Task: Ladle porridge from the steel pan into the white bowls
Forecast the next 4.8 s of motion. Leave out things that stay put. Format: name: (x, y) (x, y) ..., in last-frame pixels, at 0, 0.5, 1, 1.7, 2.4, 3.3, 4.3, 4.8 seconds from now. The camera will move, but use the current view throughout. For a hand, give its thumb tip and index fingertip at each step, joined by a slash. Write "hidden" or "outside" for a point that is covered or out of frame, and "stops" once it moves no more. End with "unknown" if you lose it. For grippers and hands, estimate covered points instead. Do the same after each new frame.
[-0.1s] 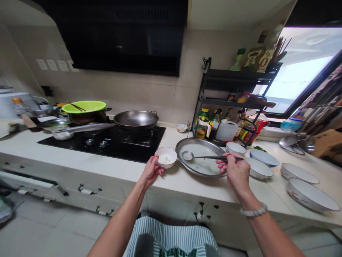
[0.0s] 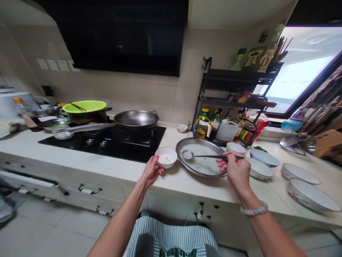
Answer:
steel ladle: (209, 156) (195, 150) (186, 164) (200, 156) (205, 153) (187, 157) (204, 158) (206, 158)
right hand: (225, 151)/(225, 153) (210, 143)/(209, 147) (197, 174)/(189, 169) (209, 153)/(206, 154) (220, 150)/(219, 151) (197, 166)/(191, 162) (218, 154)/(216, 157) (222, 154)/(222, 155)

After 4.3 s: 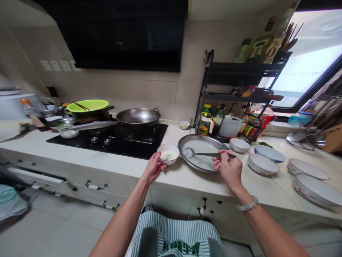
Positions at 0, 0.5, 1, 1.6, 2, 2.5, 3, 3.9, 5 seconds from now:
steel ladle: (206, 154) (208, 154) (211, 149) (191, 152) (193, 155) (204, 150) (206, 152) (209, 148) (196, 151)
right hand: (221, 150)/(219, 152) (225, 149)/(225, 151) (229, 146)/(228, 146) (206, 158)/(200, 154) (206, 159)/(202, 156) (216, 146)/(213, 147) (223, 148)/(220, 148) (227, 144)/(226, 145) (214, 156)/(208, 152)

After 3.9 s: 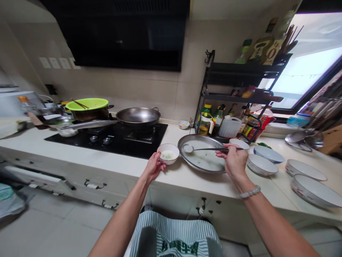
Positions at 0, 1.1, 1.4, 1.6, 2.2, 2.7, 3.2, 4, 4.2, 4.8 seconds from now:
steel ladle: (209, 148) (197, 151) (207, 152) (206, 156) (212, 153) (212, 150) (200, 146) (200, 151) (210, 150) (212, 154)
right hand: (227, 144)/(226, 145) (214, 156)/(208, 151) (221, 151)/(216, 151) (220, 151)/(216, 152) (230, 149)/(227, 149) (231, 146)/(229, 146) (218, 140)/(215, 142) (220, 152)/(215, 151) (228, 149)/(224, 149) (228, 150)/(226, 152)

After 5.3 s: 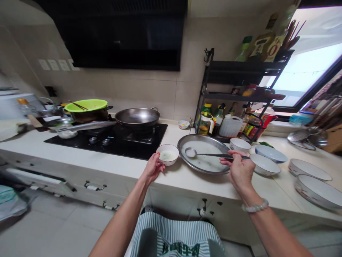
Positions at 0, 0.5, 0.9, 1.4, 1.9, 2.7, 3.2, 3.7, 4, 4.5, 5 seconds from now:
steel ladle: (213, 155) (213, 152) (204, 147) (190, 159) (211, 152) (214, 156) (214, 156) (212, 152) (202, 148) (189, 160) (207, 155)
right hand: (233, 149)/(230, 152) (232, 148)/(230, 149) (223, 142)/(220, 144) (201, 174)/(193, 168) (225, 152)/(222, 152) (232, 152)/(229, 153) (233, 151)/(230, 153) (232, 147)/(230, 148) (220, 143)/(218, 144) (203, 169)/(196, 164) (219, 152)/(217, 152)

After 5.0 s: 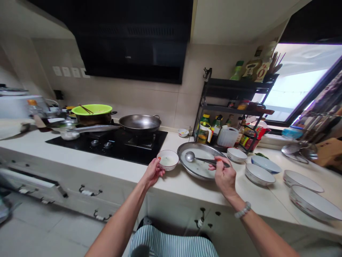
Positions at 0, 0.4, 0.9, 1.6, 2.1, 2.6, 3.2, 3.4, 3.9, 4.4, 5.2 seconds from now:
steel ladle: (206, 161) (207, 162) (210, 160) (209, 157) (208, 155) (200, 151) (188, 161) (195, 156) (210, 161) (213, 162) (214, 160)
right hand: (217, 159)/(214, 158) (221, 158)/(218, 158) (226, 156)/(224, 156) (225, 152)/(223, 153) (224, 150)/(223, 151) (217, 145)/(214, 147) (200, 169)/(194, 165) (212, 155)/(208, 154) (222, 157)/(220, 157) (229, 157)/(226, 158) (232, 157)/(229, 156)

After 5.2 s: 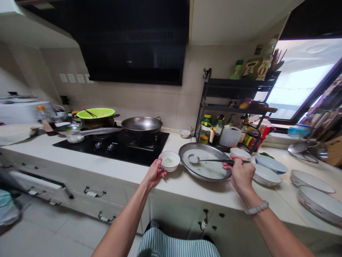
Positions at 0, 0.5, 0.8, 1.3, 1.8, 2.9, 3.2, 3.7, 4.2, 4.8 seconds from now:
steel ladle: (215, 161) (215, 160) (212, 156) (195, 157) (199, 157) (217, 162) (216, 163) (215, 161) (203, 153) (198, 157)
right hand: (234, 157)/(231, 156) (233, 157)/(231, 157) (230, 152)/(229, 152) (210, 155)/(206, 154) (218, 157)/(212, 156) (233, 158)/(231, 158) (234, 159)/(233, 159) (233, 156)/(231, 158) (219, 148)/(217, 149) (216, 157)/(211, 156)

